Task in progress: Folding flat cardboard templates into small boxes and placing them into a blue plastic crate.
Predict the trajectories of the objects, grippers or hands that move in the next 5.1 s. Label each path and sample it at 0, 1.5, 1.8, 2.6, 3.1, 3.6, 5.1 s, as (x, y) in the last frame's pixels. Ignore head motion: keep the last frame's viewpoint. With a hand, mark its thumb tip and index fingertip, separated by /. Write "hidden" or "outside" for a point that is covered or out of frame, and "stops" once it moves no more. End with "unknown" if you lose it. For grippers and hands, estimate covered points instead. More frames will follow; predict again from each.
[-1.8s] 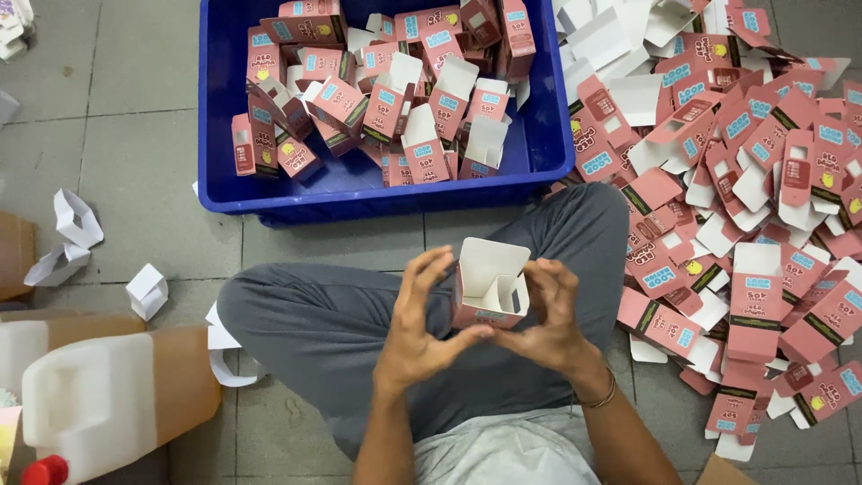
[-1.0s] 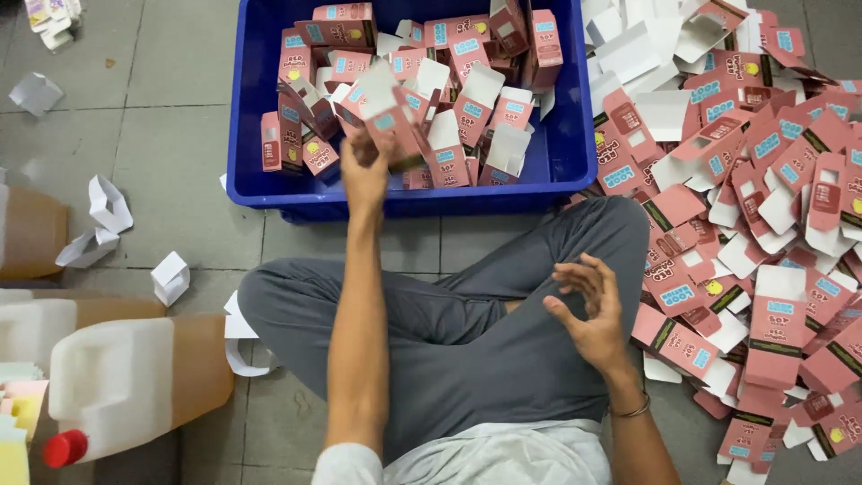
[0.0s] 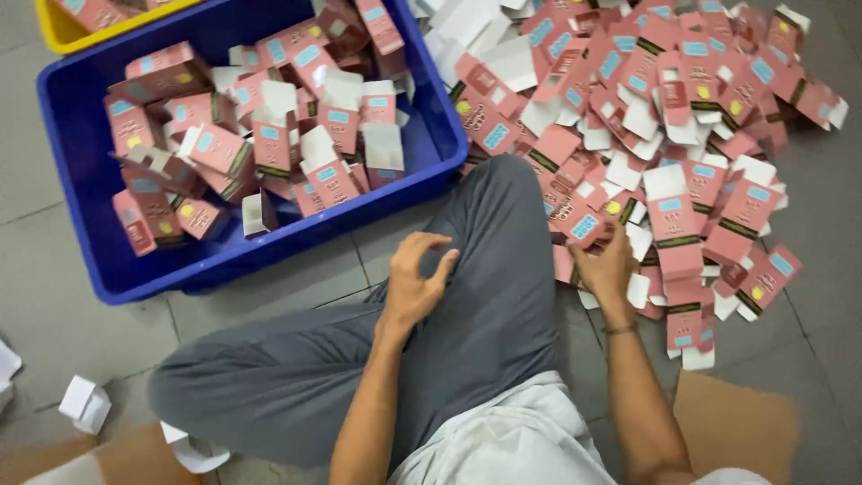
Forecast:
pink cardboard box: (582, 222) (397, 301) (380, 308) (384, 283) (403, 317) (362, 286) (363, 363)
left hand: (455, 251)/(450, 242) (451, 334)/(393, 232) (426, 338)/(391, 253) (394, 315)/(286, 256) (407, 325)/(396, 275) (370, 310)/(338, 263) (377, 345)/(357, 339)
right hand: (569, 245)/(606, 220) (496, 314)/(466, 260) (424, 363)/(416, 252) (427, 310)/(436, 226) (467, 249)/(441, 230) (407, 307)/(422, 246) (422, 356)/(408, 301)

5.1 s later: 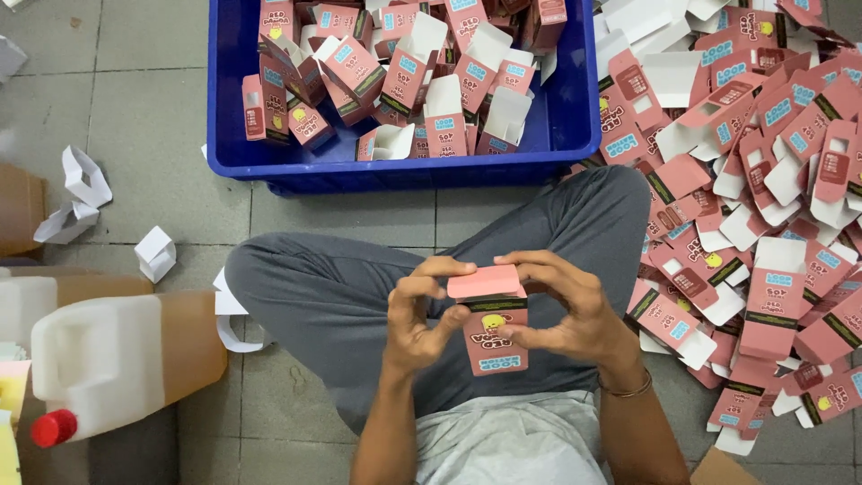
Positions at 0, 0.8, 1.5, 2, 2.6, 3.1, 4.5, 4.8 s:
pink cardboard box: (490, 318) (484, 310) (485, 298) (486, 297) (497, 317) (507, 320) (588, 263) (588, 263)
left hand: (471, 307)/(453, 294) (487, 295)/(476, 277) (487, 280)/(487, 271) (493, 282)/(493, 278) (473, 286)/(481, 279) (491, 297)/(491, 283) (575, 280)/(564, 253) (573, 273)/(564, 253)
right hand: (503, 333)/(508, 276) (492, 325)/(509, 263) (490, 320)/(496, 268) (492, 318)/(501, 273) (494, 322)/(505, 274) (503, 312)/(517, 276) (673, 176)/(677, 175) (684, 80)/(691, 33)

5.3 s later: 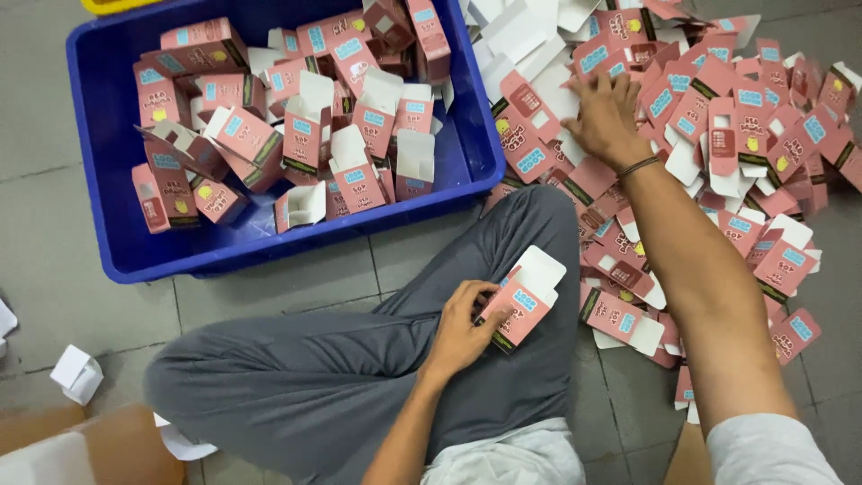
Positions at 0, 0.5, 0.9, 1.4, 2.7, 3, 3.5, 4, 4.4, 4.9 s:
pink cardboard box: (521, 300) (521, 304) (517, 311) (517, 311) (466, 324) (452, 332) (452, 337) (457, 346) (455, 345) (455, 321)
white cardboard insert: (555, 89) (572, 74) (543, 194) (466, 309) (414, 321) (403, 345) (417, 375) (430, 378) (434, 372) (447, 335)
left hand: (505, 312)/(498, 291) (505, 314)/(498, 295) (481, 294)/(476, 259) (471, 344)/(470, 263) (433, 348)/(405, 285) (430, 363)/(396, 310) (440, 382)/(426, 344) (471, 407)/(455, 358) (460, 385)/(448, 364) (445, 388)/(402, 345)
right hand: (567, 119)/(568, 83) (596, 85)/(605, 87) (574, 192)/(566, 179) (484, 314)/(484, 298) (463, 365)/(473, 310) (446, 379)/(454, 316) (455, 381)/(459, 321) (447, 389)/(461, 325) (451, 394)/(464, 328) (451, 379)/(499, 294)

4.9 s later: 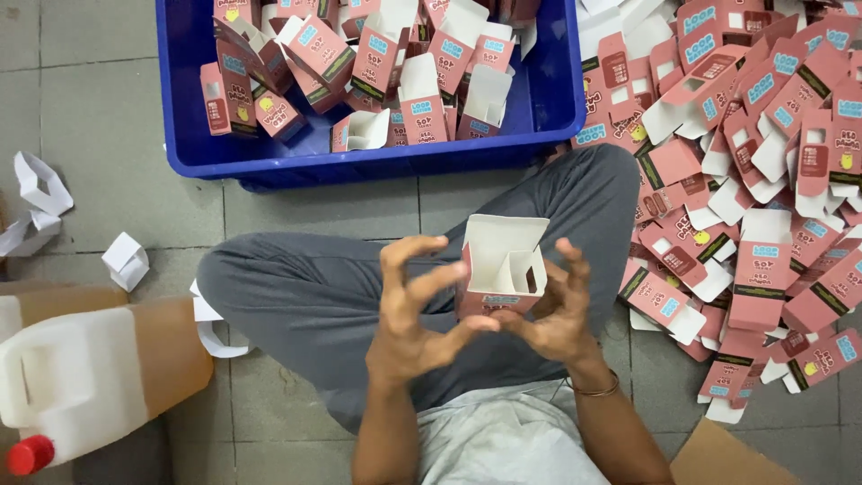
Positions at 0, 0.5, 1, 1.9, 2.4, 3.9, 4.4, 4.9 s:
pink cardboard box: (501, 269) (499, 272) (455, 225) (281, 140) stops
pink cardboard box: (694, 94) (694, 94) (694, 94) (694, 94) (707, 91) (514, 202) (514, 242) (488, 243)
left hand: (496, 321)/(467, 266) (491, 313)/(478, 265) (445, 257)/(412, 197) (366, 145)/(364, 137) (503, 205)/(509, 189) (489, 219)/(488, 159) (477, 270)/(499, 223) (463, 260)/(431, 179)
right hand: (489, 323)/(560, 244) (494, 323)/(520, 266) (485, 296)/(535, 203) (651, 211)/(676, 203) (693, 111)/(716, 77) (514, 242)/(570, 149) (534, 215)/(526, 160) (502, 285)/(564, 185)

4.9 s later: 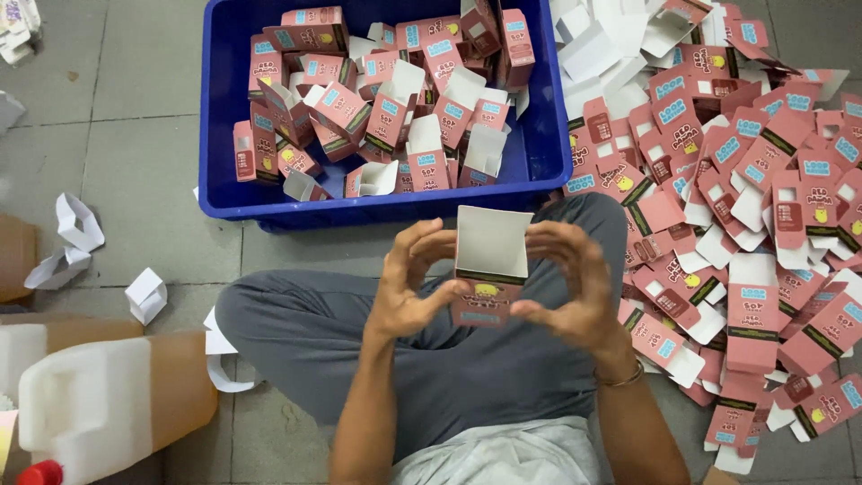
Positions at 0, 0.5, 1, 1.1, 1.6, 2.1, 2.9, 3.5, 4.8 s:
pink cardboard box: (489, 267) (485, 290) (495, 321) (495, 325) (481, 319) (479, 312) (488, 337) (528, 317) (556, 257)
left hand: (469, 289)/(439, 217) (473, 305)/(471, 268) (474, 311)/(443, 265) (477, 310)/(475, 283) (478, 289)/(475, 271) (484, 287)/(483, 281) (491, 308)/(489, 287) (491, 336)/(495, 288) (534, 288)/(531, 252)
right hand: (506, 311)/(556, 219) (505, 315)/(514, 275) (508, 322)/(525, 276) (509, 325)/(540, 271) (489, 327)/(514, 266) (484, 321)/(494, 276) (494, 319)/(498, 288) (525, 275)/(516, 239) (591, 69)/(605, 51)

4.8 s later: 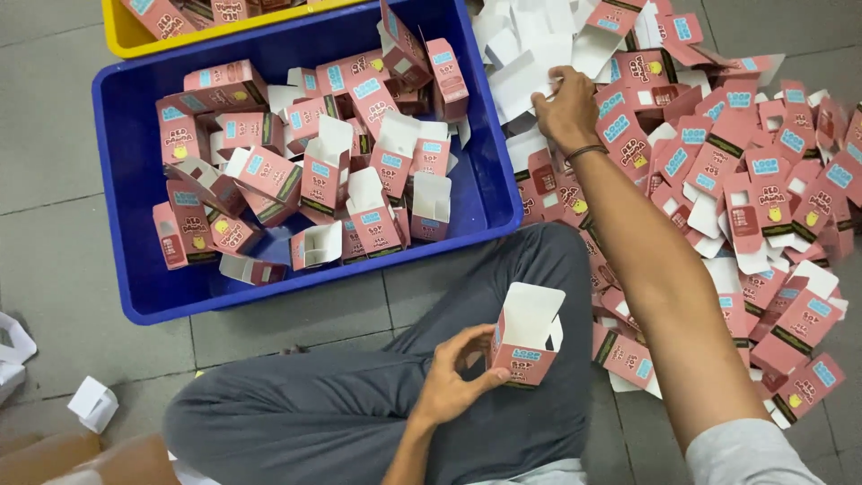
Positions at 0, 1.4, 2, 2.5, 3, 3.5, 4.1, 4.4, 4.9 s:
pink cardboard box: (525, 339) (549, 416) (535, 349) (501, 373) (511, 382) (499, 392) (504, 423) (493, 424) (499, 407)
white cardboard insert: (528, 78) (557, 484) (531, 424) (508, 408) outside outside outside outside outside
left hand: (506, 377)/(499, 331) (523, 424)/(522, 322) (515, 395)/(504, 322) (498, 366)/(480, 305) (504, 427)/(489, 376) (524, 459)/(509, 424) outside/(523, 472) (529, 481)/(502, 452) (522, 462)/(505, 442)
right hand: (539, 98)/(551, 76) (533, 370)/(530, 338) (532, 370)/(585, 332) (503, 403)/(533, 336) (488, 421)/(509, 367) (484, 434)/(510, 379) (497, 480)/(512, 399) (495, 482)/(511, 408) (489, 445)/(515, 394)

